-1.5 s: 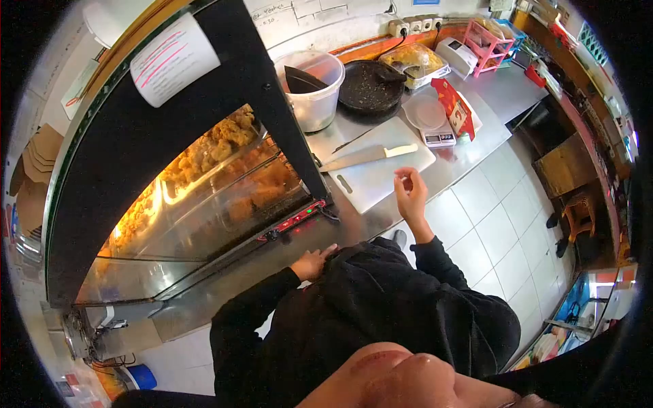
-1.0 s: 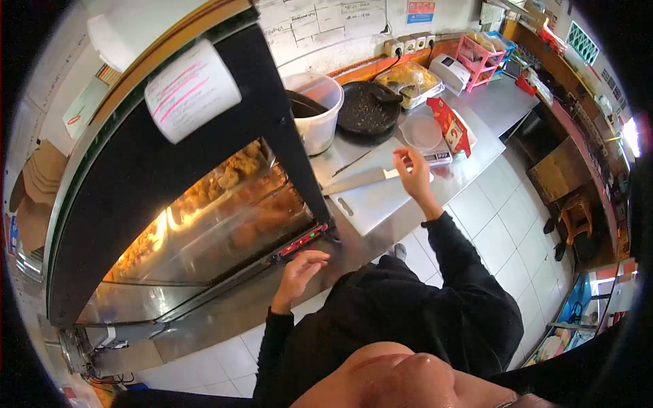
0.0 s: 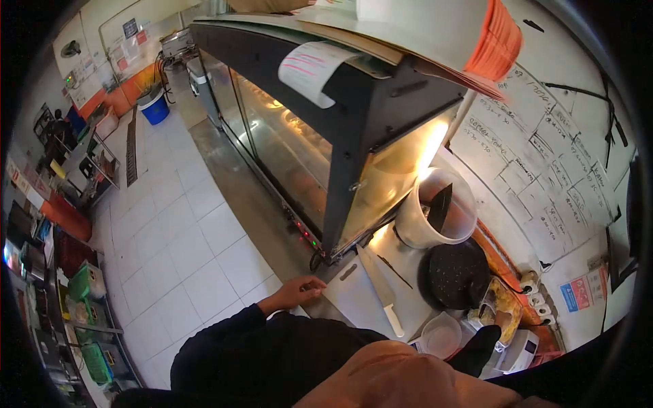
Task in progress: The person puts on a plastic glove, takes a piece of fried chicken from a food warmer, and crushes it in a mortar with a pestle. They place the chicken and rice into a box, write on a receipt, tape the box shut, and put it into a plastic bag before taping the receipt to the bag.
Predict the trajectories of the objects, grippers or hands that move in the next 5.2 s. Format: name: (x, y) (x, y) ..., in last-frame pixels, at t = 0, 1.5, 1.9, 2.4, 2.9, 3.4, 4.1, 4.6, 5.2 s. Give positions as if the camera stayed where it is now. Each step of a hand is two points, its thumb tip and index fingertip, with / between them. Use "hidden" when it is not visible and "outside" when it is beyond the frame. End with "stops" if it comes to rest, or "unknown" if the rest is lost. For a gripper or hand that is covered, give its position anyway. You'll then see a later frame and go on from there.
clear plastic glove: hidden (351, 258) (347, 266) (344, 259) (294, 223) (250, 210) (251, 210) (233, 214) (227, 200)
left hand: (320, 292)/(324, 287) (325, 237)/(351, 240) (334, 266)/(354, 261) (323, 262)/(311, 265) (276, 217)/(309, 206) (260, 216)/(261, 202) (233, 195)/(255, 183) (216, 187)/(252, 181) (201, 175)/(229, 170)
right hand: (502, 312)/(503, 315) (389, 266)/(376, 256) (372, 258)/(365, 253) (363, 266)/(367, 272) (291, 255)/(291, 250) (259, 247)/(261, 246) (262, 245)/(262, 240) (224, 257)/(221, 251) (298, 315)/(298, 312)

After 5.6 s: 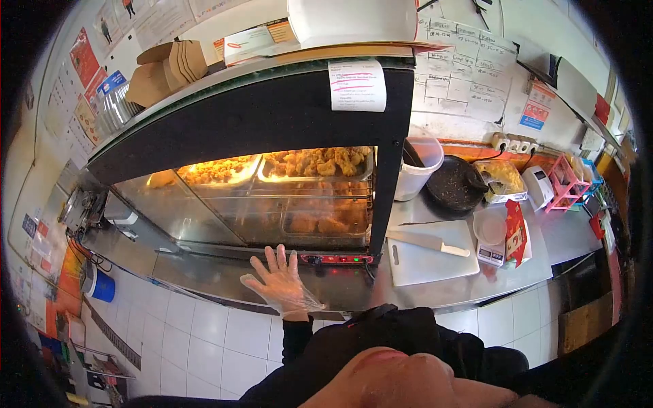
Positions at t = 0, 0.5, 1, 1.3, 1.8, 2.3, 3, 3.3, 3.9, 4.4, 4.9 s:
clear plastic glove: (283, 285) (290, 286) (288, 287) (285, 287) (284, 288) (285, 282) (286, 285) (291, 285) (281, 299) (282, 316) (235, 347)
left hand: (243, 281)/(254, 258) (255, 275)/(264, 254) (254, 274)/(265, 252) (252, 274)/(263, 253) (252, 275)/(262, 257) (252, 271)/(263, 253) (252, 276)/(264, 255) (257, 274)/(269, 255) (248, 289)/(262, 269) (250, 314)/(258, 295) (209, 347)/(214, 331)
right hand: (421, 332)/(422, 329) (421, 323)/(422, 318) (415, 328)/(418, 324) (418, 323)/(419, 319) (418, 320)/(420, 312) (417, 316)/(420, 309) (421, 321)/(423, 317) (421, 327)/(423, 324) (416, 323)/(418, 322) (410, 313)/(408, 308) (270, 313)/(258, 309)

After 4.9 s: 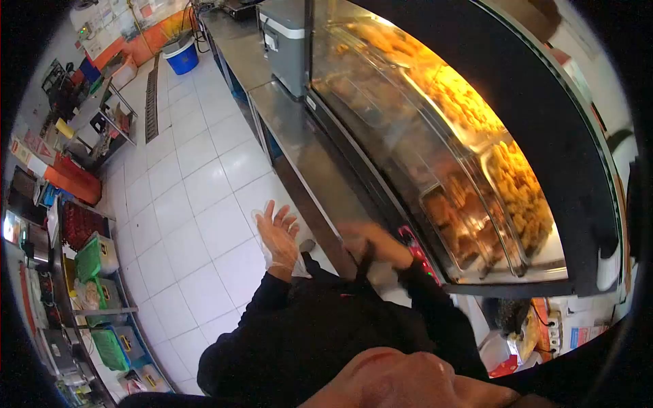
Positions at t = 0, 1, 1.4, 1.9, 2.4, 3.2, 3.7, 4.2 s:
clear plastic glove: (279, 240) (312, 77) (347, 79) (333, 68) (355, 70) (354, 67) (365, 70) (366, 91)
left hand: (256, 216)/(274, 204) (329, 64)/(330, 59) (366, 77)/(361, 67) (360, 63)/(358, 55) (375, 67)/(375, 55) (375, 74)/(380, 60) (377, 82)/(388, 70) (380, 114)/(394, 93)
right hand: (347, 250)/(340, 234) (395, 150)/(395, 130) (416, 207)/(418, 202) (411, 205)/(413, 202) (401, 207)/(403, 203) (400, 197)/(401, 194) (400, 197)/(400, 194) (400, 183)/(400, 178)

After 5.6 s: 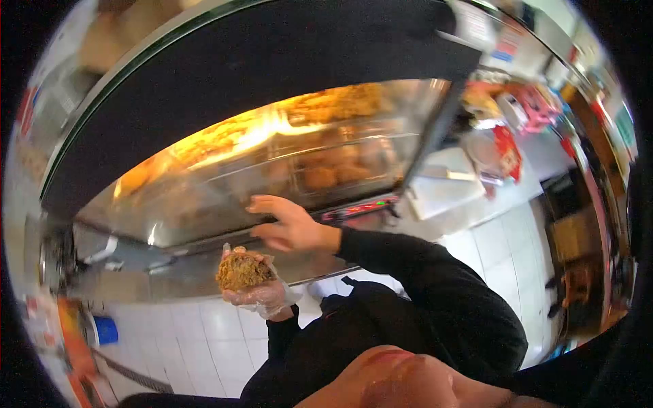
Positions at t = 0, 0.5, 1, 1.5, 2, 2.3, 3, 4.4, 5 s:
clear plastic glove: (262, 294) (459, 224) (451, 118) (447, 124) (447, 130) (437, 129) (443, 128) (439, 114) (499, 101)
fried chicken piece: (243, 271) (468, 198) (456, 104) (455, 97) (455, 97) (455, 97) (455, 97) (444, 108) (511, 100)
black stone pestle: hidden (498, 112) (460, 107) (452, 104) (448, 103) (452, 102) (456, 89) (460, 111) (460, 111)
left hand: (219, 298)/(225, 253) (457, 198)/(452, 183) (463, 108)/(448, 100) (451, 109)/(445, 107) (449, 114)/(444, 116) (442, 116)/(437, 117) (446, 113)/(442, 113) (447, 112)/(443, 106) (509, 95)/(510, 97)
right hand: (267, 235)/(256, 232) (490, 169)/(491, 162) (458, 121)/(462, 110) (448, 109)/(455, 112) (442, 103)/(449, 105) (449, 104)/(457, 107) (455, 91)/(462, 98) (491, 105)/(492, 98) (544, 180)/(544, 173)

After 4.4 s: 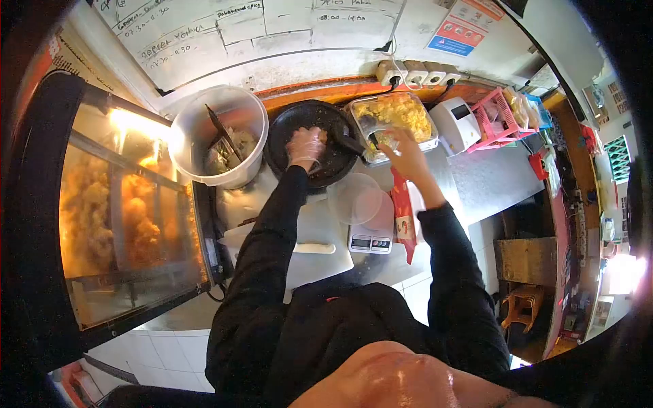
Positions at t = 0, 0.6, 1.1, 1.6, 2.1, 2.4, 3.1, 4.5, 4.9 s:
clear plastic glove: (305, 147) (375, 158) (419, 197) (410, 218) (279, 240) (218, 216) (210, 218) hidden hidden
fried chicken piece: (309, 141) (403, 160) (427, 212) (416, 209) stops
paper receipt with pink marks: hidden hidden hidden hidden hidden hidden hidden (113, 331) (175, 322)
left hand: (319, 143)/(316, 133) (408, 144)/(418, 141) (441, 208)/(433, 195) (428, 203)/(404, 186) (304, 314)/(292, 294) (219, 338)/(214, 327) (94, 385)/(81, 385) (166, 362)/(100, 334) (232, 359)/(154, 324)
right hand: (382, 147)/(389, 130) (464, 258)/(469, 247) (477, 267)/(479, 258) (455, 245)/(463, 228) (287, 210)/(284, 204) (209, 199)/(209, 201) (208, 209)/(209, 203) (269, 212)/(263, 205) (340, 210)/(334, 201)

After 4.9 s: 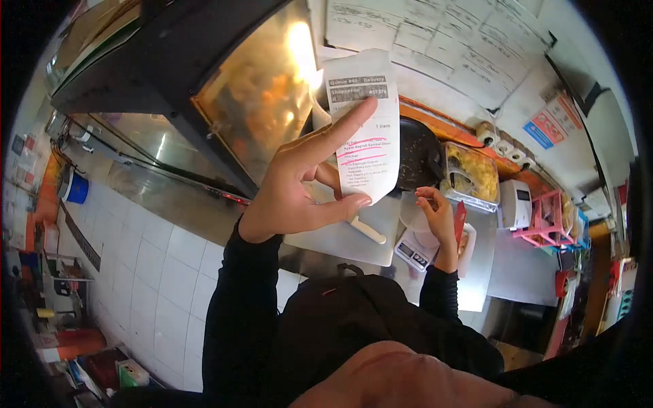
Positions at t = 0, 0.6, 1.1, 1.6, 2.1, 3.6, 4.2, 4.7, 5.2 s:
fried chicken piece: (463, 243) (463, 243) (468, 253) (472, 262) (476, 283) (543, 306) (552, 287) stops
red and white takeaway box: (463, 243) (463, 243) (465, 268) (475, 269) (481, 288) (544, 301) (549, 282) stops
paper receipt with pink marks: (364, 128) (551, 226) (575, 253) (574, 271) (560, 282) (552, 282) hidden hidden hidden
orange sauce packet: hidden hidden hidden hidden hidden hidden (565, 237) (576, 253) (561, 285)
left hand: (359, 197)/(370, 107) (534, 267)/(561, 221) (561, 285)/(585, 250) (558, 302)/(585, 268) (543, 318)/(572, 280) (560, 274)/(561, 271) (566, 239)/(564, 237) (575, 254)/(575, 252) (560, 289)/(557, 286)
right hand: (421, 199)/(420, 191) (512, 250)/(513, 244) (469, 227)/(470, 219) (482, 249)/(481, 245) (489, 272)/(488, 272) (546, 310)/(544, 311) (550, 306)/(549, 304) (563, 305)/(562, 302) (567, 278)/(569, 273)

